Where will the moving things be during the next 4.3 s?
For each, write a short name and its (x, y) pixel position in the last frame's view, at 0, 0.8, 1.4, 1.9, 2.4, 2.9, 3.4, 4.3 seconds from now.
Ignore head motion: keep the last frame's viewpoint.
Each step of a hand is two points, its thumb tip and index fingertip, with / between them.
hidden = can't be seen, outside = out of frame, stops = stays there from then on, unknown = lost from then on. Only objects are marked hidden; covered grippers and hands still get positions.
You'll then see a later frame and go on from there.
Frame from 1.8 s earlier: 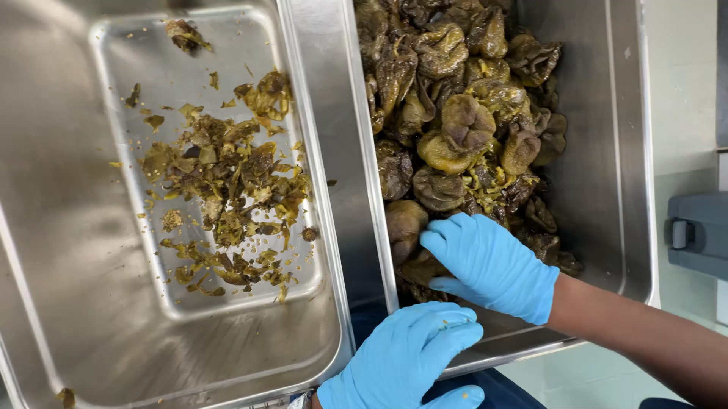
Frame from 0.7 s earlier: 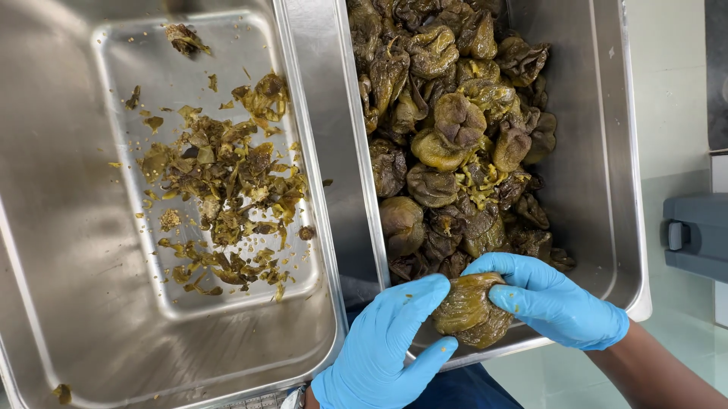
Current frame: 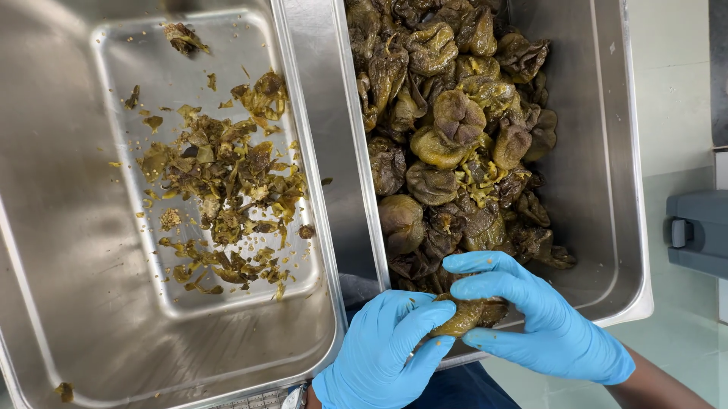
roasted green pepper: (468, 315) (460, 315) (462, 313) (461, 313) (458, 312) (456, 309) (454, 303) (449, 292)
left hand: (442, 347)/(449, 307) (445, 341)/(443, 298) (439, 342)/(441, 291) (439, 341)/(440, 288) (439, 340)/(438, 290) (427, 328)/(418, 281) (429, 328)/(421, 281) (444, 323)/(436, 272)
right hand: (469, 342)/(455, 292) (471, 329)/(466, 319) (470, 332)/(460, 308) (470, 330)/(464, 309) (474, 326)/(467, 318) (495, 337)/(478, 289) (489, 309)/(481, 287) (496, 307)/(475, 257)

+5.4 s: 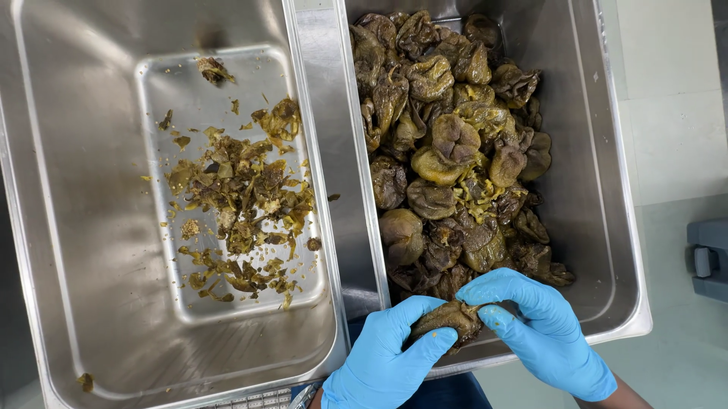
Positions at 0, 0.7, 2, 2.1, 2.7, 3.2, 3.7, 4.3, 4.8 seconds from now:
roasted green pepper: (446, 324) (452, 317) (465, 330) (466, 331) (468, 331) (468, 330) (459, 340) (450, 346) (450, 329)
left hand: (453, 336)/(453, 315) (462, 344)/(464, 302) (473, 357)/(472, 331) (473, 357)/(473, 331) (470, 358)/(473, 327) (467, 353)/(471, 322) (491, 374)/(480, 318) (476, 360)/(474, 330) (475, 354)/(472, 311)
right hand: (484, 313)/(472, 302) (487, 309)/(478, 296) (504, 318)/(491, 300) (503, 317)/(492, 300) (506, 315)/(503, 302) (512, 314)/(509, 301) (484, 329)/(480, 316) (476, 344)/(480, 338) (507, 306)/(498, 294)

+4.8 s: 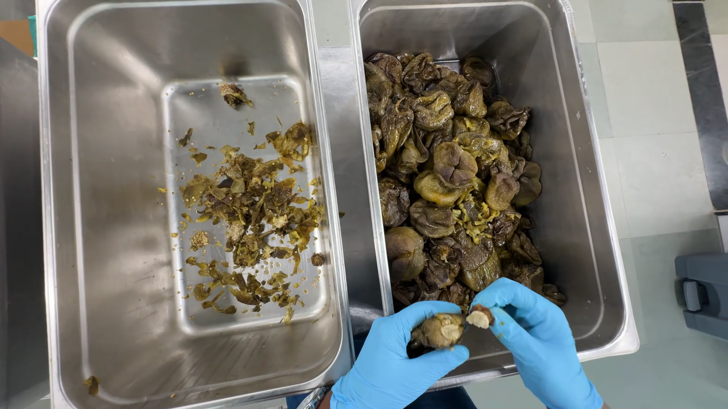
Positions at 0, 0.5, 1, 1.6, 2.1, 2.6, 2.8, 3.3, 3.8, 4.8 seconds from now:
roasted green pepper: (438, 332) (399, 349) (290, 378) (244, 379) (248, 379) (247, 368) (249, 365) (244, 379) (239, 376) (245, 369)
pepper stem with cap: (480, 317) (452, 310) (241, 277) hidden hidden hidden hidden hidden hidden hidden
left hand: (462, 354)/(458, 315) (409, 366)/(415, 324) (291, 390)/(302, 349) (236, 401)/(251, 357) (243, 396)/(242, 357) (238, 386)/(246, 348) (234, 381)/(245, 351) (238, 389)/(246, 363) (215, 395)/(232, 363) (218, 376)/(236, 360)
right hand: (490, 314)/(482, 303) (465, 311)/(456, 295) (281, 273)/(263, 237) (266, 380)/(248, 347) (272, 374)/(263, 357) (270, 377)/(261, 359) (272, 378)/(265, 347) (253, 395)/(243, 358) (256, 385)/(246, 351) (254, 370)/(247, 343)

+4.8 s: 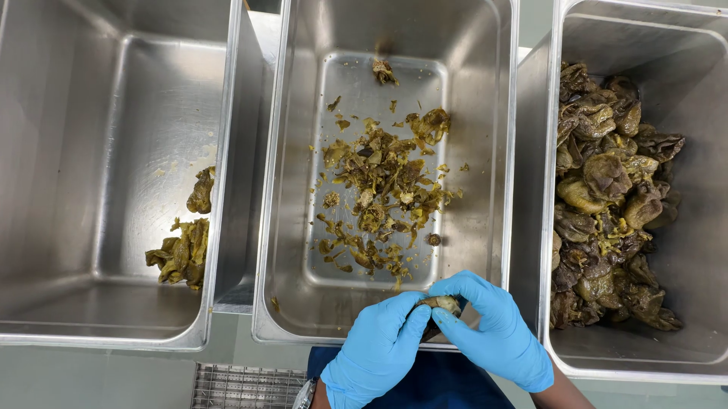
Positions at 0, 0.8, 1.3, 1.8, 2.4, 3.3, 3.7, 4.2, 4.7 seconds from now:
left hand: (426, 309)/(431, 301) (428, 309)/(431, 303) (428, 309)/(432, 301) (427, 306)/(431, 303) (429, 306)/(429, 292) (444, 339)/(437, 292) (446, 342)/(446, 305) (443, 342)/(444, 307) (445, 342)/(444, 301)
right hand: (436, 314)/(431, 289) (444, 318)/(436, 303) (459, 314)/(445, 303) (443, 321)/(435, 302) (447, 320)/(436, 291) (448, 317)/(437, 297) (455, 312)/(445, 302) (470, 302)/(456, 295) (457, 327)/(448, 309)

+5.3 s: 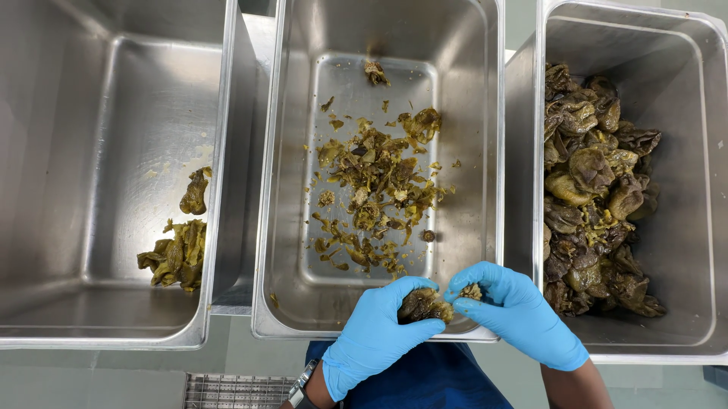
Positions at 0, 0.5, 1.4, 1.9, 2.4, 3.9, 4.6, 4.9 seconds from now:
roasted green pepper: (424, 307) (393, 288) (414, 293) (426, 303) (427, 301) (423, 297) (424, 287) (419, 278)
pale pepper seed core: (470, 293) (462, 277) (362, 268) (362, 268) (362, 268) hidden hidden hidden
left hand: (442, 326)/(433, 289) (411, 295)/(399, 265) (416, 302)/(417, 279) (422, 309)/(416, 274) (421, 307)/(424, 283) (420, 290)/(427, 272) (411, 282)/(422, 265) (404, 265)/(415, 257)
right hand: (460, 304)/(455, 291) (478, 286)/(457, 259) (436, 307)/(437, 270) (446, 310)/(445, 297) (442, 298)/(444, 282) (427, 322)/(425, 280) (436, 295)/(437, 280) (426, 296)/(429, 270)

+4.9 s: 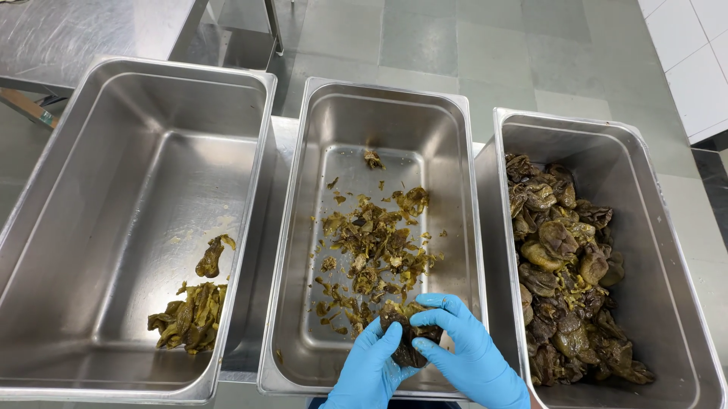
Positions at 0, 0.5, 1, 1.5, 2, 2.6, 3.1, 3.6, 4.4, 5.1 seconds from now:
roasted green pepper: (408, 334) (409, 330) (410, 330) (410, 327) (411, 334) (412, 328) (407, 326) (400, 318) (404, 321) (413, 321)
left hand: (394, 323)/(404, 316) (394, 319)/(404, 313) (402, 322)/(411, 311) (409, 340)/(411, 314) (408, 338)/(410, 312) (404, 335)/(407, 311) (406, 344)/(403, 308) (395, 352)/(399, 299) (399, 366)/(380, 300) (404, 341)/(387, 298)
right hand: (416, 349)/(416, 323) (413, 353)/(418, 333) (416, 354)/(424, 336) (420, 358)/(414, 327) (421, 377)/(424, 343) (416, 367)/(421, 352) (415, 375)/(417, 360) (433, 377)/(440, 369) (426, 336)/(425, 308) (432, 346)/(435, 295)

